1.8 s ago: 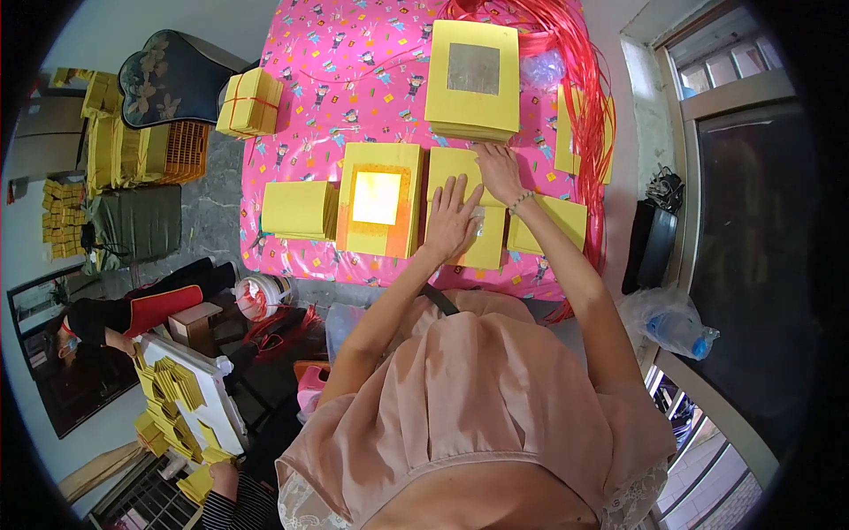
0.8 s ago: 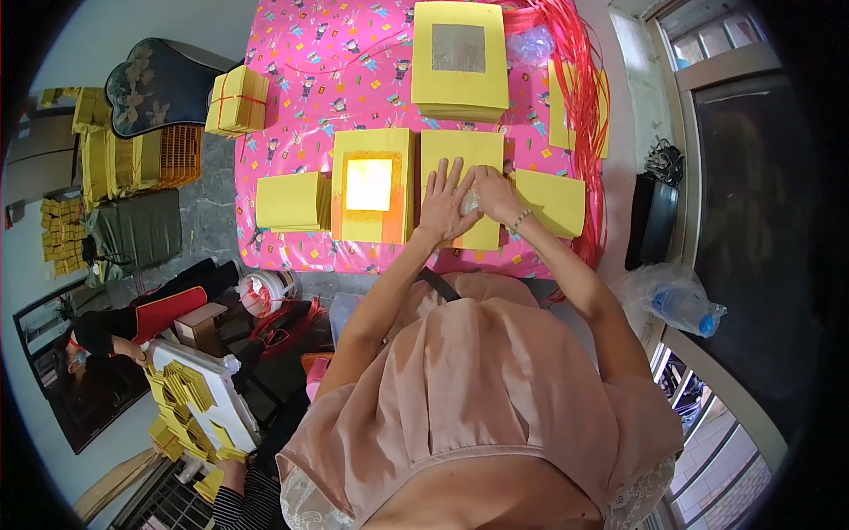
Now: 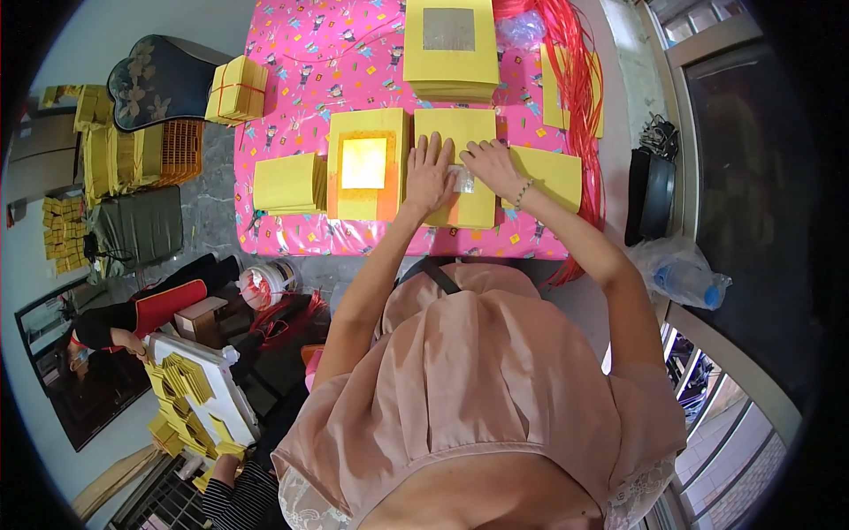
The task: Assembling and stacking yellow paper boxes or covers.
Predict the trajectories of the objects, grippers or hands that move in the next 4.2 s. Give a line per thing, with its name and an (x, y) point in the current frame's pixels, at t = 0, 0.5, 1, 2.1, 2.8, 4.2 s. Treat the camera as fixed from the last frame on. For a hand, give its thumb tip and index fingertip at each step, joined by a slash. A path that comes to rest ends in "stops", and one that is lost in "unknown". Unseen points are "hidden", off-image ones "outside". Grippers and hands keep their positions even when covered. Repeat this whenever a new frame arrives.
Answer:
yellow paper sheets with silver foil: (455, 136) (454, 130) (526, 151) (538, 179) stops
left hand: (456, 173)/(449, 139) (443, 156)/(444, 131) (500, 180)/(516, 152) (512, 206)/(527, 188) (445, 227)/(446, 198) (440, 224)/(442, 207)
right hand: (473, 165)/(471, 159) (474, 155)/(477, 154) (561, 166)/(554, 159) (542, 199)/(554, 177) (500, 208)/(503, 188) (474, 212)/(479, 212)

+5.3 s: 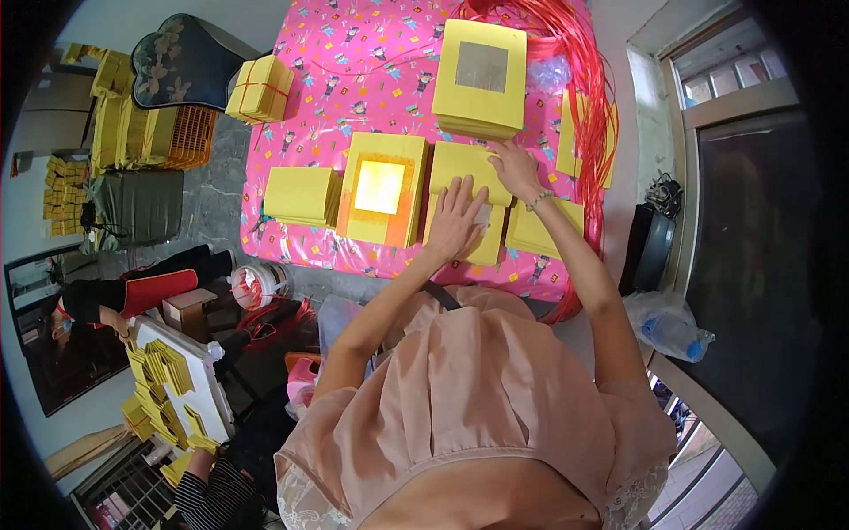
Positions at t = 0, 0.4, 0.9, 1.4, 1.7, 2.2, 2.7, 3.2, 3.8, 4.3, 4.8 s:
yellow paper sheets with silver foil: (470, 172) (465, 172) (466, 172) (469, 174) (470, 173) (470, 173) (471, 168) (518, 180) (543, 219) stops
right hand: (491, 160)/(493, 152) (480, 156)/(480, 144) (478, 159)/(477, 146) (487, 185)/(488, 174) (485, 201)/(486, 196) (484, 201)/(491, 191) (484, 197)/(488, 188) (551, 195)/(562, 182) (566, 238)/(574, 226) (558, 241)/(576, 222) (534, 241)/(550, 216)

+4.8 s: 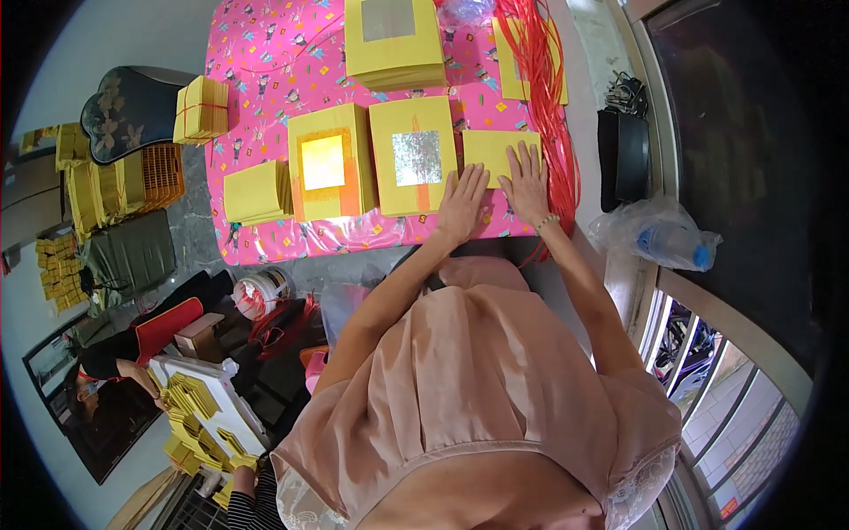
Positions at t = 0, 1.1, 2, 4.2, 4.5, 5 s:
yellow paper sheets with silver foil: (415, 156) (419, 153) (420, 152) (414, 128) stops
left hand: (484, 207)/(485, 171) (412, 213)/(409, 187) (412, 208)/(414, 195) (436, 170)/(426, 135) stops
right hand: (501, 176)/(511, 147) (441, 211)/(438, 194) (439, 197)/(447, 195) (418, 109)/(413, 98) (419, 110)/(414, 98) (428, 133)/(428, 123)

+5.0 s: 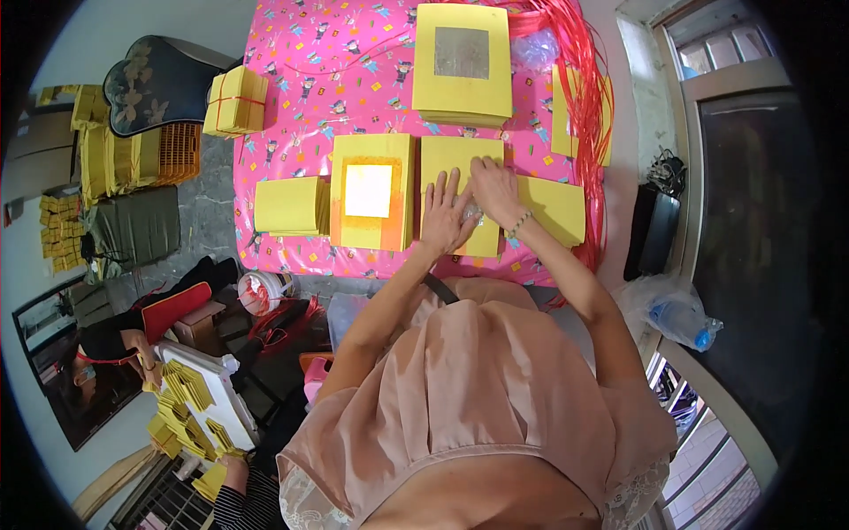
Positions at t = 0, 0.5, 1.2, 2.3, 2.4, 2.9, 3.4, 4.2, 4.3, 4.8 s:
yellow paper sheets with silver foil: (460, 164) (463, 164) (462, 165) (546, 195) (550, 203) (542, 205) (542, 206) (539, 204) (546, 204) (548, 209)
left hand: (477, 217)/(472, 183) (479, 219)/(470, 179) (464, 204)/(451, 170) (515, 201)/(511, 174) (521, 209)/(516, 185) (519, 212)/(508, 194) (515, 216)/(504, 197) (519, 213)/(500, 189) (523, 210)/(502, 182) (447, 237)/(446, 216)
right hand: (476, 176)/(477, 165) (476, 189)/(481, 182) (477, 184)/(476, 173) (571, 208)/(585, 191) (572, 213)/(587, 199) (565, 214)/(581, 200) (559, 216)/(577, 205) (558, 211)/(564, 213) (567, 210)/(576, 207) (542, 207)/(546, 195)

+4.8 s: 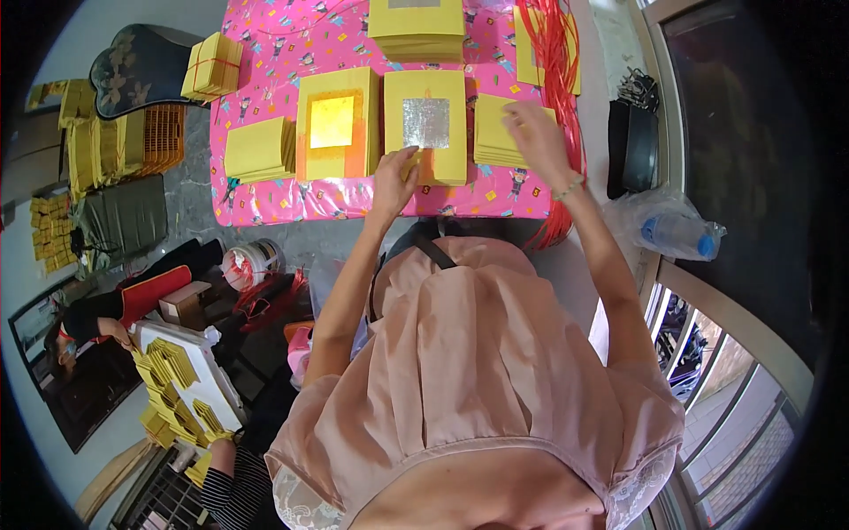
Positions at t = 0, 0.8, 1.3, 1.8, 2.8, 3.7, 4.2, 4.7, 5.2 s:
yellow paper sheets with silver foil: (426, 125) (428, 123) (429, 123) (428, 123) (425, 97) stops
left hand: (416, 168)/(413, 146) (414, 181)/(415, 167) (416, 180)/(415, 166) (415, 180)/(415, 166) (431, 155)/(437, 115) (442, 145)/(440, 106) stops
right hand: (508, 122)/(511, 111) (445, 174)/(452, 171) (444, 169)/(453, 169) (444, 169)/(453, 170) (445, 89)/(450, 83) (437, 86)/(433, 74) (434, 88)/(431, 76) (465, 86)/(464, 80) (445, 90)/(444, 78)

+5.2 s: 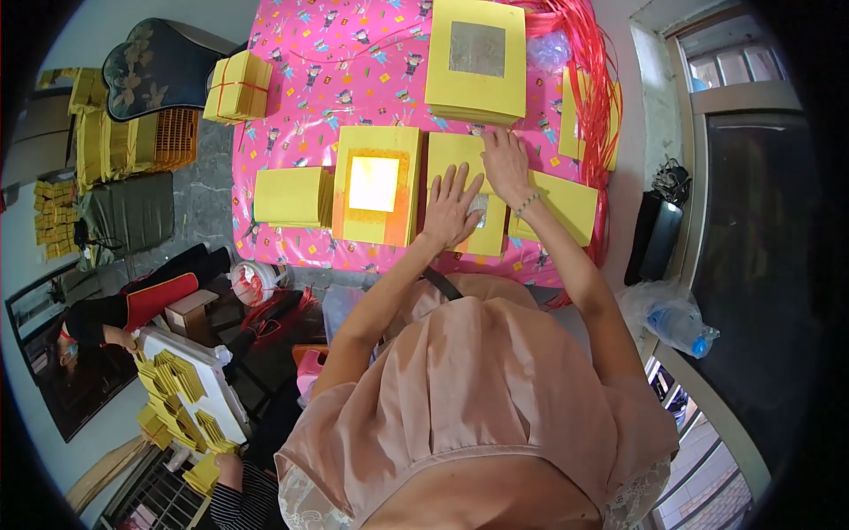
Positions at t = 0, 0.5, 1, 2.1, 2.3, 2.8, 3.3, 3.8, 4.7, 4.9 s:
yellow paper sheets with silver foil: (466, 163) (470, 161) (468, 162) (550, 174) (556, 201) (544, 205) (541, 202) (537, 199) hidden hidden
stack of folded yellow paper: (554, 209) (554, 209) (554, 209) (554, 209) (554, 209) (542, 212) (541, 208) (538, 203) (553, 181) (496, 194)
left hand: (482, 213)/(480, 176) (480, 216)/(474, 176) (469, 213)/(459, 169) (510, 183)/(498, 145) (530, 205)/(527, 179) (521, 212)/(511, 189) (515, 210)/(503, 185) (509, 209)/(498, 186) (462, 212)/(436, 158) (456, 223)/(424, 157)
right hand: (486, 155)/(487, 141) (488, 188)/(489, 186) (482, 186)/(485, 176) (579, 197)/(598, 181) (583, 212)/(599, 199) (566, 215)/(583, 202) (549, 228)/(551, 227) (543, 216)/(552, 213) (540, 225)/(583, 188) (509, 229)/(539, 185)

